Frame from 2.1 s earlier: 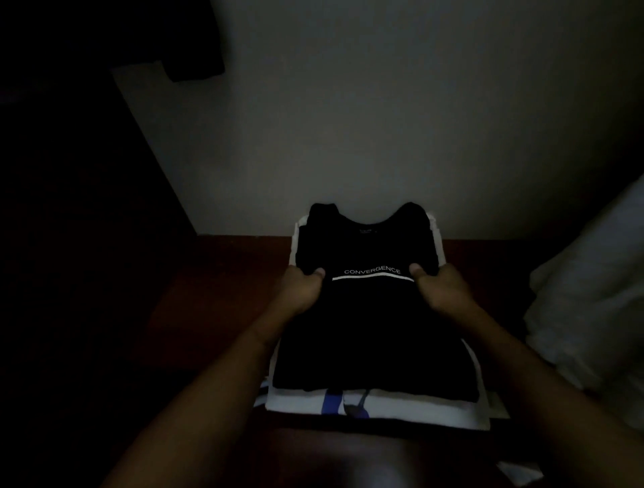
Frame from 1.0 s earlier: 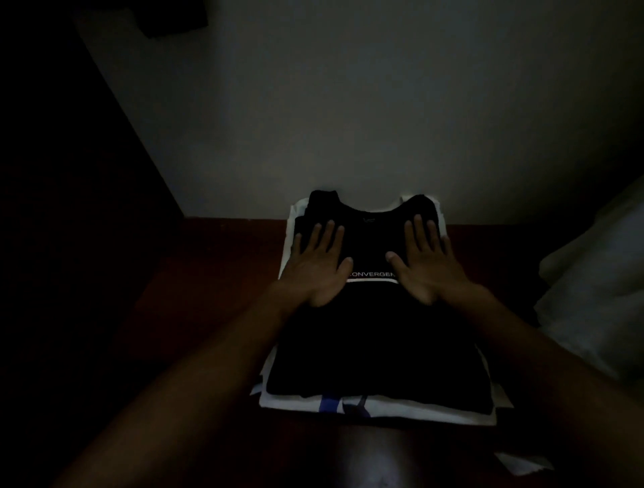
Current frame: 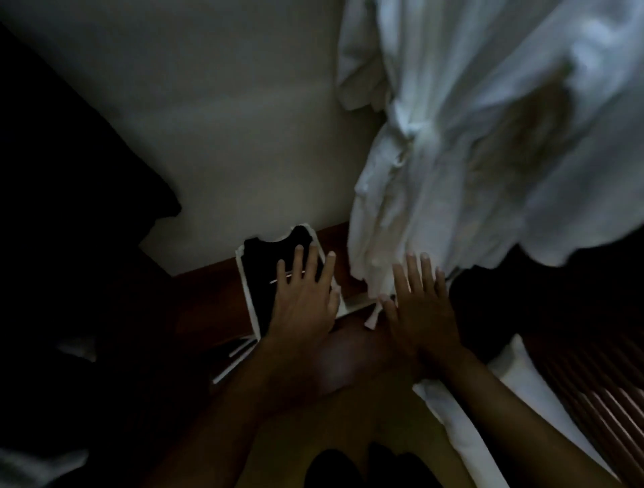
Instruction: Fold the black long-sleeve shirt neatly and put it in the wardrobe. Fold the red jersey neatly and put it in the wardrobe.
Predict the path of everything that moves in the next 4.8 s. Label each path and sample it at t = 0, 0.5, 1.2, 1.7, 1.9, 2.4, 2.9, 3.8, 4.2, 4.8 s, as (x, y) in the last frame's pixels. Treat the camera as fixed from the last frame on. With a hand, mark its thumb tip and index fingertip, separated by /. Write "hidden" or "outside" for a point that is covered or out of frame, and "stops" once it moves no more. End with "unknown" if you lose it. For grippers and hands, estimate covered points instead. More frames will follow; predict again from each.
left hand: (337, 286)/(327, 256) outside unknown
right hand: (386, 297)/(401, 274) outside unknown

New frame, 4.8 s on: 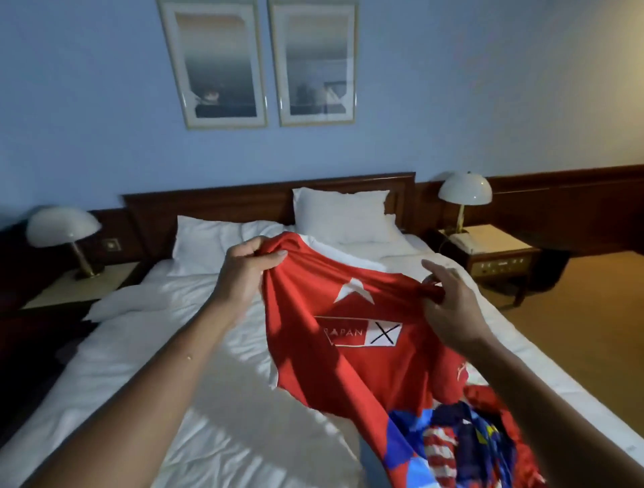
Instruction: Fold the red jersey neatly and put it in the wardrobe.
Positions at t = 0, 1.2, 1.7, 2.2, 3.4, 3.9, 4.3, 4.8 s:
red jersey with blue and white pattern: (364, 387) outside outside outside outside outside outside outside
left hand: (286, 260)/(285, 259) outside outside outside (159, 425)/(159, 422) (216, 440)/(223, 423) (220, 442)/(224, 421) (221, 444)/(224, 421)
right hand: (431, 305)/(422, 269) (135, 415)/(122, 431) (74, 458)/(75, 484) (155, 429)/(159, 431) (218, 413)/(225, 422) (233, 439)/(233, 448) (246, 451)/(255, 453) (274, 441)/(274, 447)

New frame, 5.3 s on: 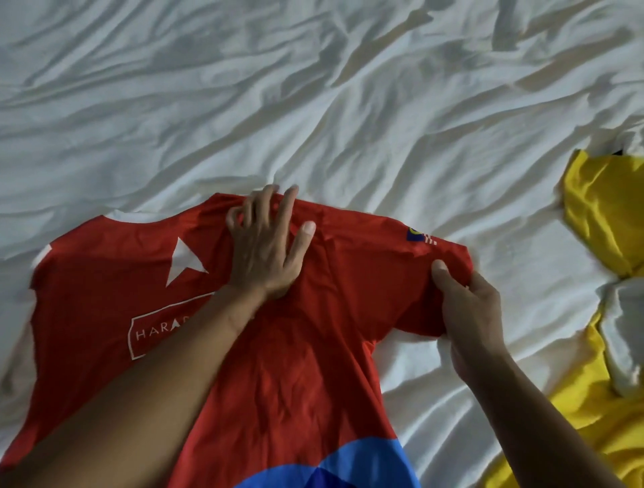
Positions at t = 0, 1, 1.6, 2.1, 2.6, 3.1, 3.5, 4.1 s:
red jersey with blue and white pattern: (229, 418) (256, 433) (224, 436) (217, 439) (130, 476) (93, 480) (83, 487) (138, 474)
left hand: (308, 222)/(295, 194) (353, 237)/(352, 217) (241, 290)/(237, 261) (49, 329)/(12, 320) outside outside outside outside
right hand: (436, 259)/(426, 267) (399, 272)/(413, 232) (333, 302)/(352, 254) (105, 363)/(125, 311) (49, 312)/(59, 270) (49, 294)/(52, 256) (46, 294)/(52, 256) (42, 301)/(54, 261)

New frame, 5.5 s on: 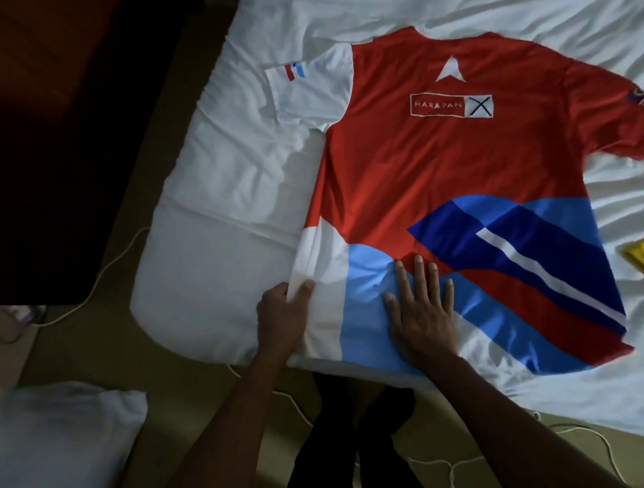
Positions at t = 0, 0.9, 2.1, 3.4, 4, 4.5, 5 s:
red jersey with blue and white pattern: (453, 196) (454, 202) (468, 204) (453, 189) (448, 186) (453, 178) (421, 187)
left hand: (310, 278)/(303, 306) (397, 292)/(386, 265) (488, 308)/(480, 266) (571, 196)/(554, 203) (576, 165)/(556, 165) (552, 143)/(530, 159) (468, 161)/(471, 162)
right hand: (390, 294)/(403, 262) (503, 297)/(516, 271) (610, 360)/(624, 367) (614, 200)/(630, 179) (591, 72)/(599, 59) (567, 35)/(559, 48) (493, 74)/(498, 56)

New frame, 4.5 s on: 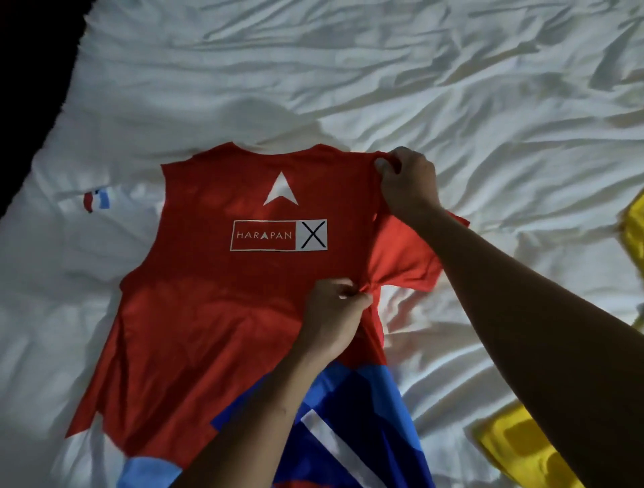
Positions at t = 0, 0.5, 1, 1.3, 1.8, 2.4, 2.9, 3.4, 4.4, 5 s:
red jersey with blue and white pattern: (262, 347) (237, 349) (233, 343) (228, 354) (208, 410) (205, 405) (210, 388) (212, 375) (219, 314) (249, 347)
left hand: (372, 297)/(355, 312) (298, 305)/(300, 307) (300, 307)/(300, 309) (297, 308)/(303, 310) (289, 473)/outside outside outside/(225, 467) (153, 334)/(147, 318) (137, 281)/(133, 297) (219, 343)/(210, 332)
right hand: (383, 159)/(383, 169) (310, 203)/(317, 179) (319, 387)/(334, 380) (327, 485)/outside outside outside outside (192, 349)/(220, 298) (161, 172)/(169, 179) (235, 236)/(242, 227)

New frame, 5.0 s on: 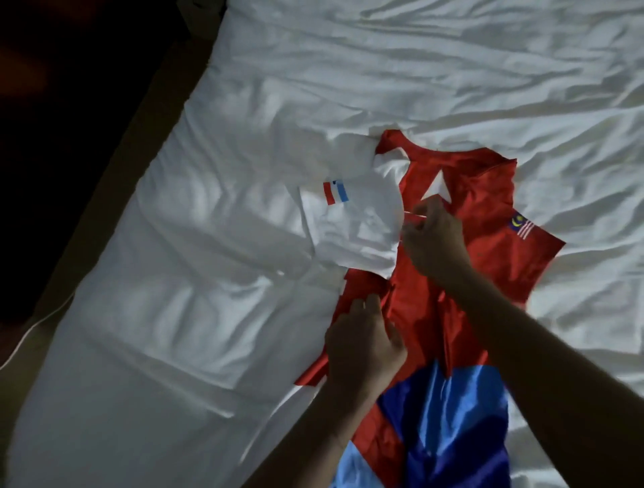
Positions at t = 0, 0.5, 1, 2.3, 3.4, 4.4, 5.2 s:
red jersey with blue and white pattern: (423, 337) (422, 367) (421, 413) (417, 399) (419, 341) (420, 334) (421, 328)
left hand: (390, 327)/(379, 315) (321, 464)/(314, 446) outside outside/(305, 453) (353, 226)/(354, 201) (390, 192)/(378, 201) (397, 155)/(386, 139)
right hand: (412, 227)/(414, 218) (378, 335)/(385, 342) (367, 440)/(367, 465) outside/(375, 456) (409, 281)/(419, 281) (425, 287)/(450, 289) (423, 278)/(415, 273)

